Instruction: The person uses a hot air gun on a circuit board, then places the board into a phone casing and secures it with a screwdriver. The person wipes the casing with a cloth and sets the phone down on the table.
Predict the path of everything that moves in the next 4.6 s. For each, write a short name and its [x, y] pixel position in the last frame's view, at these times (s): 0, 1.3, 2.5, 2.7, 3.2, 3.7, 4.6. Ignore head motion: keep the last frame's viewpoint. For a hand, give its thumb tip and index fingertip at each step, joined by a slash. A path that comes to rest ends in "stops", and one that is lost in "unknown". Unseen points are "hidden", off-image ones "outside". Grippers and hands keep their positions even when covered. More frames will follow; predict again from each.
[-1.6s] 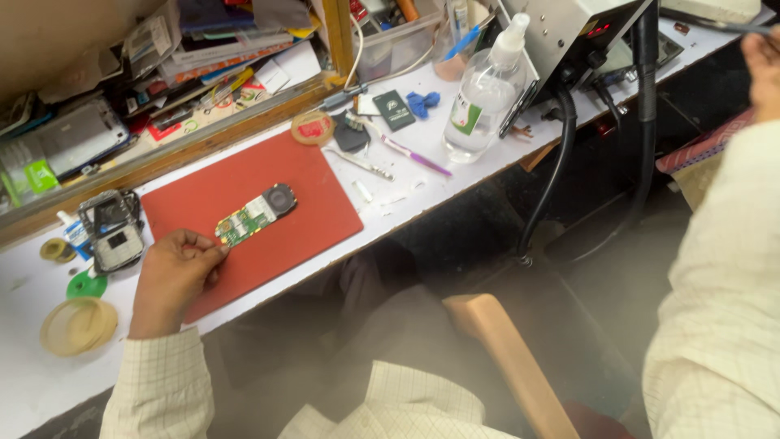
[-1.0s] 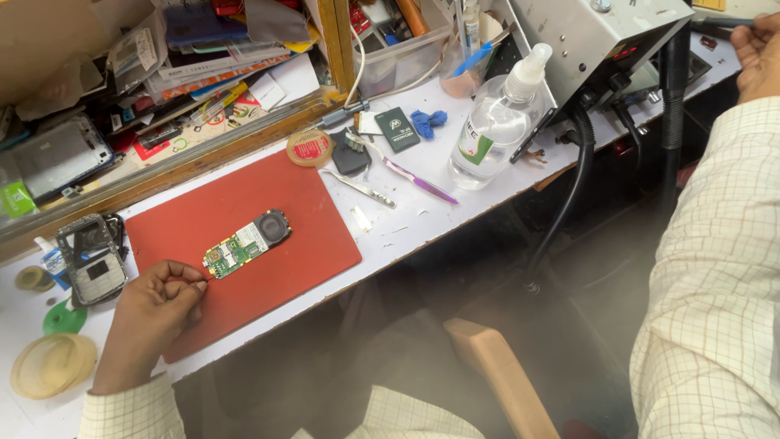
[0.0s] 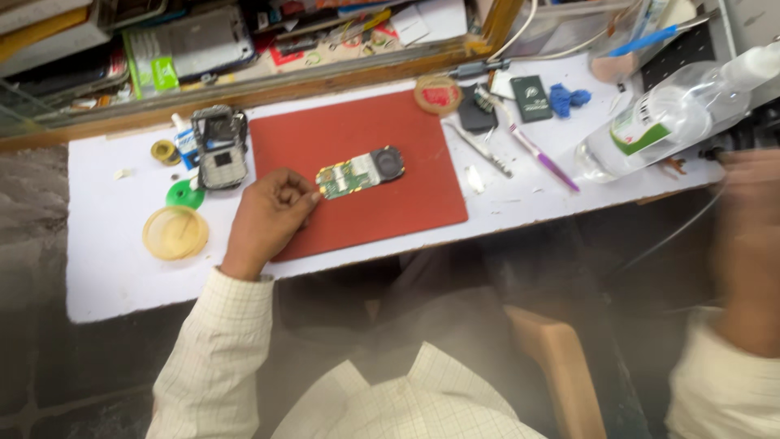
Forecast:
purple and white toothbrush: [528, 143] [384, 218] [334, 229] [341, 237] [343, 256] [457, 261] [486, 155]
left hand: [318, 196]/[310, 195] [328, 188]/[321, 184] [327, 232]/[321, 198] [327, 232]/[321, 198] [327, 235]/[322, 202] [329, 230]/[323, 193] [324, 205]/[313, 173]
right hand: [645, 198]/[660, 177] [398, 259]/[394, 232] [365, 290]/[364, 241] [365, 288]/[365, 240] [367, 292]/[367, 239] [489, 277]/[489, 240] [378, 195]/[362, 145]

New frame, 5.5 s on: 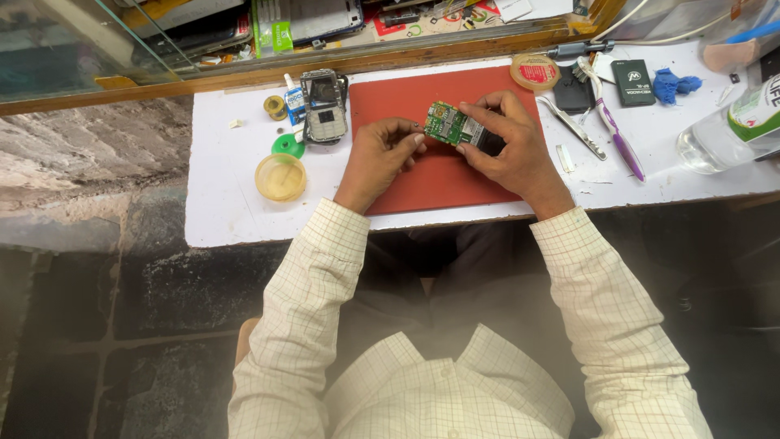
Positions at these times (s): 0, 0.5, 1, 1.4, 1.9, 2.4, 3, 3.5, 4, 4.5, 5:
left hand: [420, 137]/[423, 135] [420, 135]/[422, 137] [419, 137]/[420, 138] [420, 132]/[419, 142] [415, 133]/[418, 141] [416, 141]/[420, 137] [400, 135]/[407, 129] [417, 139]/[411, 140] [411, 121]/[413, 125] stops

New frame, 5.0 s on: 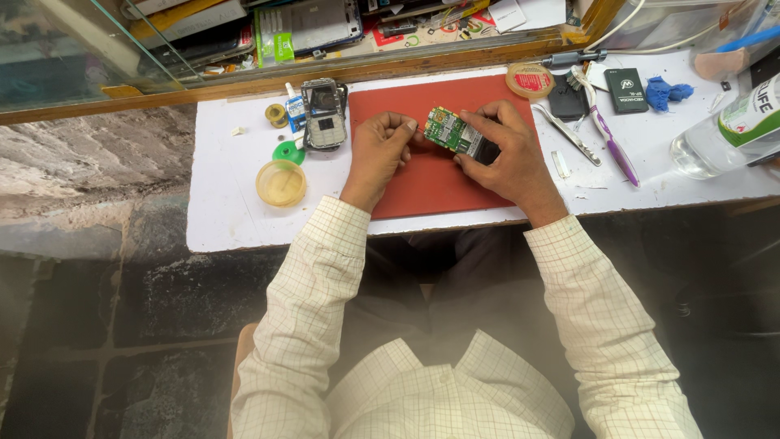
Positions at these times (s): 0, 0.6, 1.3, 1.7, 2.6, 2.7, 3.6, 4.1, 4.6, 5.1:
green phone circuit board: [462, 135] [462, 134] [461, 133] [461, 134] [462, 134] [461, 133] [464, 130] [466, 129] [469, 127] [497, 103]
silver phone casing frame: [323, 116] [323, 116] [323, 116] [323, 116] [323, 116] [323, 116] [323, 116] [325, 100] [347, 97] [425, 141]
left hand: [413, 123]/[416, 128] [414, 123]/[417, 128] [414, 122]/[417, 128] [415, 121]/[417, 128] [417, 121]/[418, 131] [418, 120]/[418, 131] [416, 125]/[400, 114] [358, 122]/[311, 98] [367, 124]/[327, 90] [408, 153]/[385, 101]
right hand: [460, 161]/[462, 115] [460, 161]/[462, 115] [460, 158]/[463, 113] [459, 159]/[462, 114] [461, 158]/[463, 112] [461, 158]/[463, 111] [464, 153]/[466, 107] [463, 150]/[468, 106] [468, 147]/[476, 102] [482, 124]/[502, 84]

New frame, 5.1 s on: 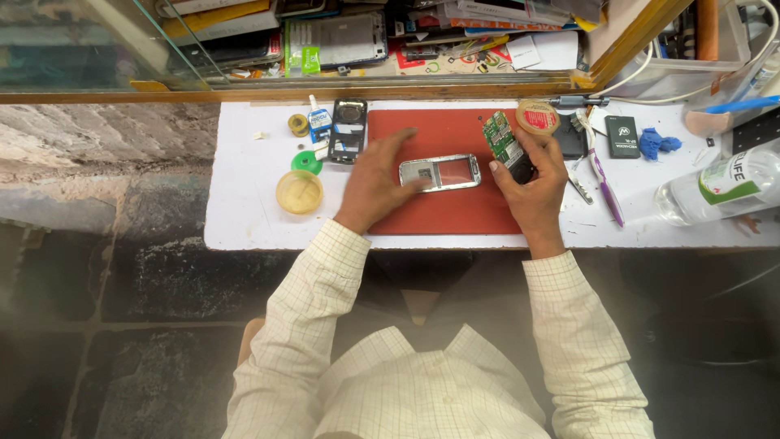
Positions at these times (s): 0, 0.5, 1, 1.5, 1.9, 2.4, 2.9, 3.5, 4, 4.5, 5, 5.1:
green phone circuit board: [508, 148] [503, 152] [487, 161] [523, 145] [523, 142] [485, 158] [453, 164] [486, 191] [479, 197] [454, 176] [445, 172] [443, 172]
silver phone casing frame: [440, 174] [446, 161] [452, 133] stops
black phone casing: [347, 132] [347, 132] [355, 120] [387, 128] [414, 171] [412, 164] [412, 164] [411, 181] [416, 165] [427, 170] stops
left hand: [421, 181]/[407, 131] [431, 179]/[431, 145] [378, 135]/[339, 104] [402, 149]/[360, 116] [432, 186]/[404, 153] [440, 172]/[444, 172] [418, 157]/[424, 156] [437, 184]/[397, 152] [434, 160]/[420, 137] [407, 147]/[435, 130] [397, 150]/[432, 126] [397, 150]/[432, 126]
right hand: [493, 164]/[516, 131] [490, 170]/[514, 134] [481, 180]/[502, 136] [523, 159]/[530, 125] [538, 158]/[523, 122] [494, 176]/[487, 145] [480, 199]/[492, 176] [498, 190]/[494, 167] [490, 200]/[490, 174] [439, 191]/[454, 165] [429, 184]/[447, 159] [428, 184]/[446, 159]

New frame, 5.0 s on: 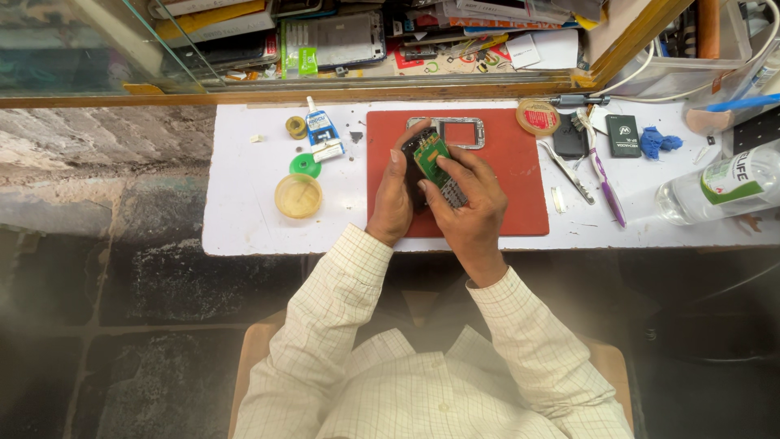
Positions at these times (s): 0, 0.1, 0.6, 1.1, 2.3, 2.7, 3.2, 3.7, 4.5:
green phone circuit board: [439, 171] [437, 171] [436, 167] [425, 159] [431, 160] [435, 164] [431, 151] [440, 173] [439, 167]
black phone casing: [419, 165] [418, 165] [426, 162] [423, 157] [430, 151] [433, 155] [429, 150] [441, 171] [438, 168]
left hand: [390, 149]/[426, 124] [390, 149]/[426, 124] [401, 155]/[432, 123] [417, 159]/[421, 126] [418, 163]/[411, 143] [422, 168]/[416, 149] [411, 158]/[412, 145] [435, 157]/[433, 136] [419, 133]/[437, 135]
right hand: [423, 183]/[441, 157] [422, 183]/[440, 158] [424, 183]/[441, 158] [418, 182]/[424, 154] [461, 165]/[477, 151] [469, 165]/[478, 161] [473, 160]/[495, 143] [456, 160]/[460, 134] [460, 147]/[457, 124]

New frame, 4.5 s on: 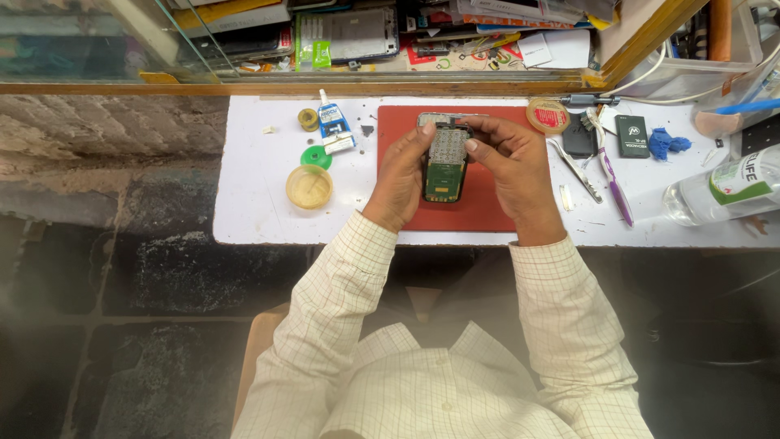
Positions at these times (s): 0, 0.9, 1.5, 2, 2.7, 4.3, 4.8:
green phone circuit board: [446, 163] [433, 141] [483, 145] [527, 148] [462, 163] hidden [465, 163]
black phone casing: [446, 163] [424, 143] [398, 159] [454, 178] [429, 185] [452, 172] [439, 155]
left hand: [427, 128]/[445, 131] [398, 120]/[404, 131] [361, 139]/[367, 147] [435, 168]/[424, 166] [411, 139]/[416, 138] [446, 188]/[437, 132] [418, 158]/[418, 128]
right hand: [468, 143]/[465, 120] [413, 167]/[442, 136] unknown

